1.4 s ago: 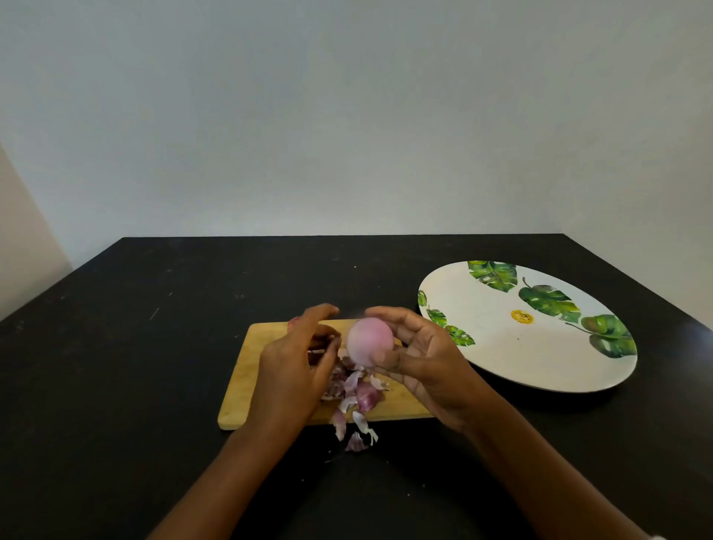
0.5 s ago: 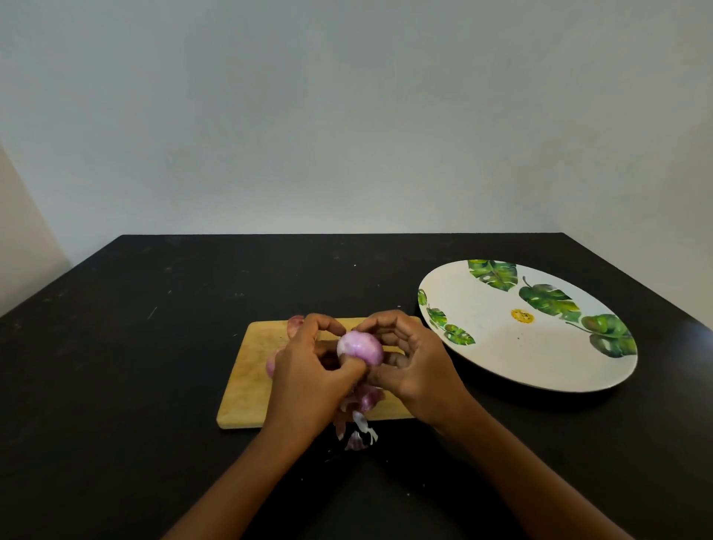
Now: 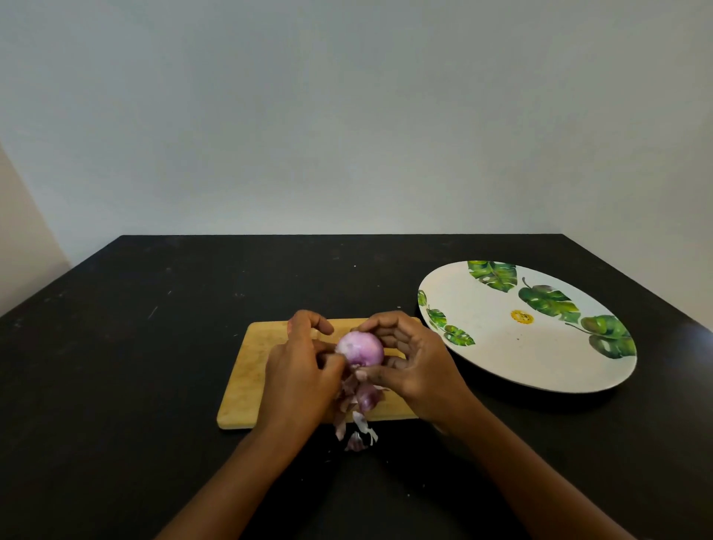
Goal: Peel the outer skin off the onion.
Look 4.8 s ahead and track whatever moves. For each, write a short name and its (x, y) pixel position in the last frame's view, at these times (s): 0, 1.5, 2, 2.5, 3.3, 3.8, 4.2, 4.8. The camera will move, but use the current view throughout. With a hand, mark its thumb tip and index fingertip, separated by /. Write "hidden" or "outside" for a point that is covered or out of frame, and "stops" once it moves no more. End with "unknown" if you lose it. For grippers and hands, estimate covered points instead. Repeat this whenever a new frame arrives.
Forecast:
small pink-purple onion: (360, 351) (365, 348) (373, 347) (374, 340) (391, 327) (373, 346) (375, 347) (368, 353)
left hand: (340, 348)/(336, 330) (351, 332)/(356, 339) (366, 349)/(360, 347) (340, 323)/(354, 329) (343, 335)/(336, 365) (358, 333)/(370, 319) (369, 347)/(374, 313) (367, 358)/(358, 340)
right hand: (350, 373)/(358, 329) (362, 343)/(354, 321) (366, 340)/(355, 320) (377, 328)/(361, 312) (401, 311)/(378, 305) (375, 328)/(361, 323) (378, 329)/(363, 325) (358, 345)/(354, 324)

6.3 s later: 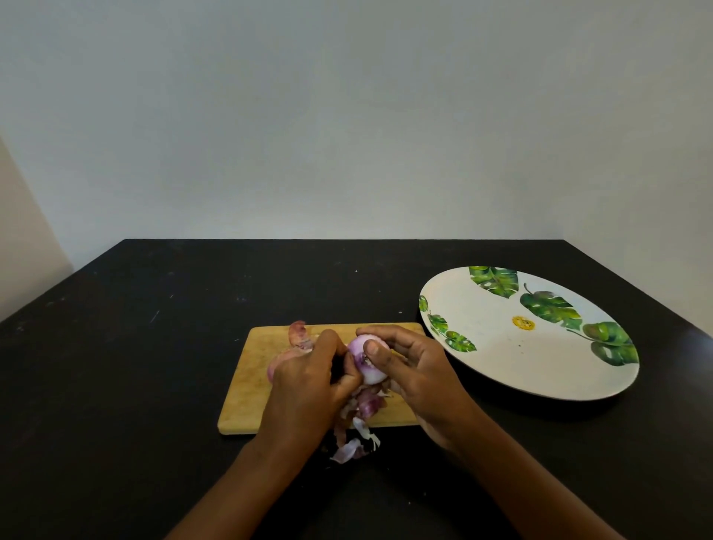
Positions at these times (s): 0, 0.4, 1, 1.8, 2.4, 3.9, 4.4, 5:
small pink-purple onion: (369, 359) (379, 342) (371, 351) (360, 356) (404, 337) (394, 346) (385, 348) (369, 358)
left hand: (354, 354)/(349, 356) (344, 348)/(345, 348) (362, 344)/(363, 325) (332, 352)/(342, 335) (325, 347)/(350, 351) (336, 349)/(350, 340) (374, 352)/(377, 326) (365, 358)/(368, 331)
right hand: (366, 344)/(358, 332) (389, 329)/(372, 320) (374, 338)/(364, 325) (368, 341)/(355, 330) (412, 314)/(381, 317) (399, 331)/(370, 333) (388, 326)/(371, 334) (376, 331)/(356, 335)

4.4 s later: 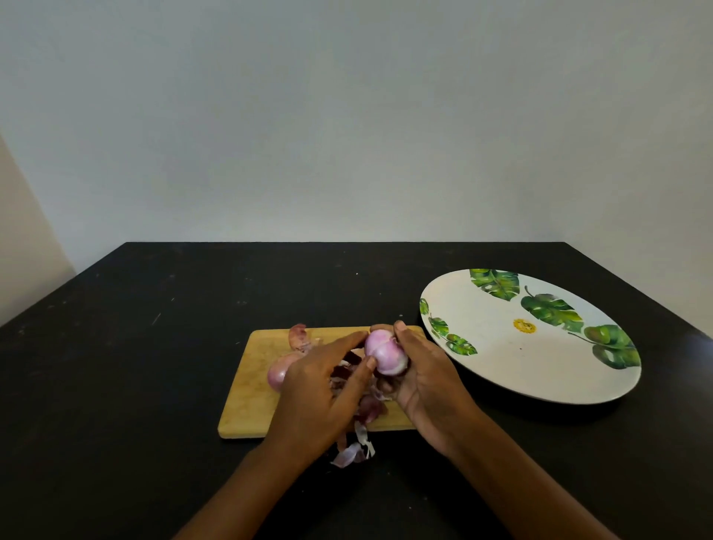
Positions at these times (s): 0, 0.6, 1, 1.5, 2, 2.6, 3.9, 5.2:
small pink-purple onion: (385, 352) (370, 361) (368, 364) (373, 362) (369, 366) (372, 363) (384, 351) (373, 351)
left hand: (374, 355)/(377, 329) (365, 362)/(369, 335) (358, 365)/(369, 345) (372, 353)/(375, 335) (364, 366)/(357, 357) (363, 359)/(360, 357) (342, 342)/(362, 332) (363, 353)/(361, 329)
right hand: (389, 329)/(371, 338) (377, 334)/(356, 338) (379, 335)/(355, 341) (377, 337)/(362, 335) (363, 349)/(353, 340) (373, 343)/(360, 335) (390, 328)/(366, 334) (372, 337)/(365, 323)

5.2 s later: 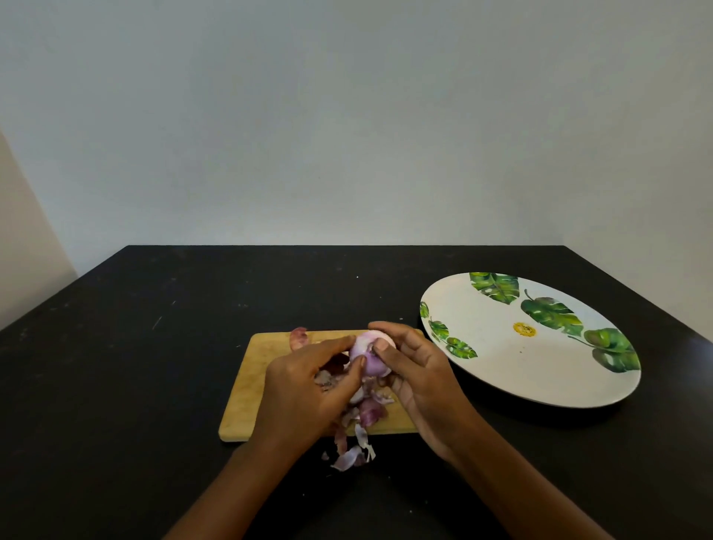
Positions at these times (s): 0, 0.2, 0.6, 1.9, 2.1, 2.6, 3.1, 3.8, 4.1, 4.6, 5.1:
small pink-purple onion: (373, 354) (376, 355) (369, 357) (365, 361) (359, 359) (366, 355) (364, 357) (369, 352) (378, 359) (374, 361) (371, 363)
left hand: (363, 356)/(361, 332) (362, 360)/(361, 339) (358, 362)/(355, 349) (353, 351)/(360, 357) (346, 353)/(349, 354) (350, 342)/(364, 330) (356, 358)/(360, 344) (337, 348)/(347, 351) (340, 352)/(352, 363) (360, 345)/(365, 330) (362, 360)/(362, 338)
right hand: (373, 340)/(366, 327) (372, 348)/(365, 329) (361, 361)/(360, 334) (366, 354)/(357, 337) (365, 350)/(355, 335) (376, 344)/(363, 330) (371, 352)/(360, 333) (381, 344)/(355, 336) (385, 345)/(354, 343) (374, 340)/(353, 339) (372, 345)/(356, 338)

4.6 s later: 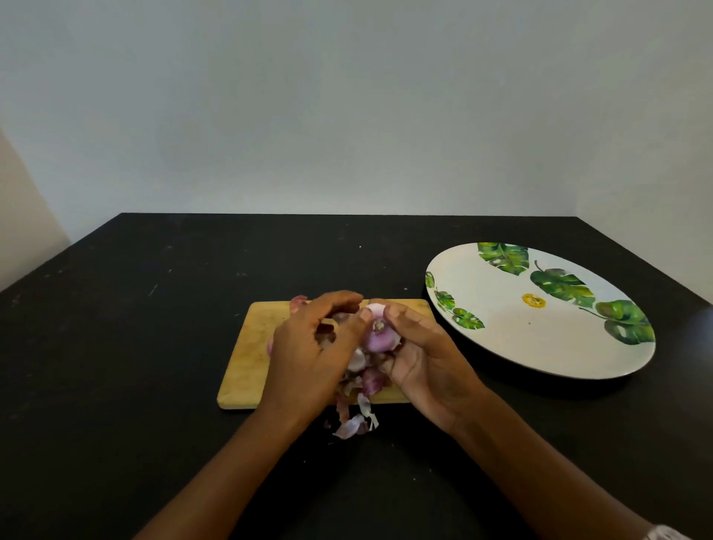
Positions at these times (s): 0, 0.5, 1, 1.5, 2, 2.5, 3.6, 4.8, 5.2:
small pink-purple onion: (379, 328) (375, 331) (379, 331) (377, 335) (383, 334) (381, 337) (379, 333) (374, 326) (364, 330)
left hand: (364, 311)/(370, 296) (366, 327)/(366, 305) (367, 337)/(362, 318) (365, 334)/(359, 320) (369, 330)/(369, 311) (363, 329)/(363, 321) (355, 320)/(354, 320) (356, 313)/(361, 304) (349, 323)/(351, 312)
right hand: (378, 307)/(356, 306) (377, 312)/(359, 306) (381, 318)/(366, 311) (361, 331)/(367, 311) (370, 318)/(367, 313) (365, 323)/(364, 316) (372, 320)/(361, 315) (384, 310)/(368, 297) (376, 313)/(358, 303)

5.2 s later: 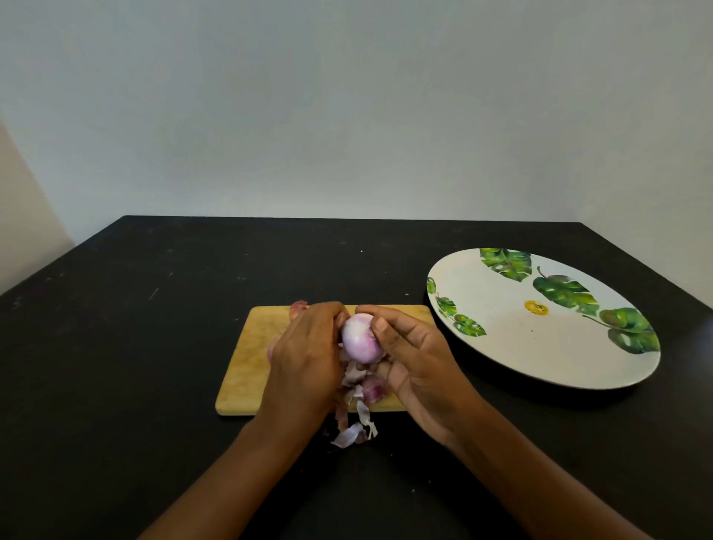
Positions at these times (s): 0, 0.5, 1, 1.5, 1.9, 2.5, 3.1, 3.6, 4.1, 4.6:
small pink-purple onion: (363, 337) (377, 325) (380, 332) (374, 340) (377, 340) (380, 341) (382, 324) (372, 332) (367, 333) (380, 333)
left hand: (349, 330)/(350, 320) (346, 314)/(351, 305) (364, 328)/(366, 308) (361, 335)/(354, 326) (357, 329)/(356, 321) (362, 331)/(363, 325) (327, 314)/(328, 314) (350, 319)/(358, 312) (330, 314)/(344, 321) (356, 315)/(359, 300)
right hand: (375, 321)/(357, 310) (389, 307)/(368, 299) (386, 313)/(368, 305) (371, 324)/(358, 316) (370, 321)/(359, 315) (379, 324)/(366, 319) (396, 307)/(374, 294) (380, 317)/(372, 300) (378, 312)/(360, 302) (387, 303)/(361, 310)

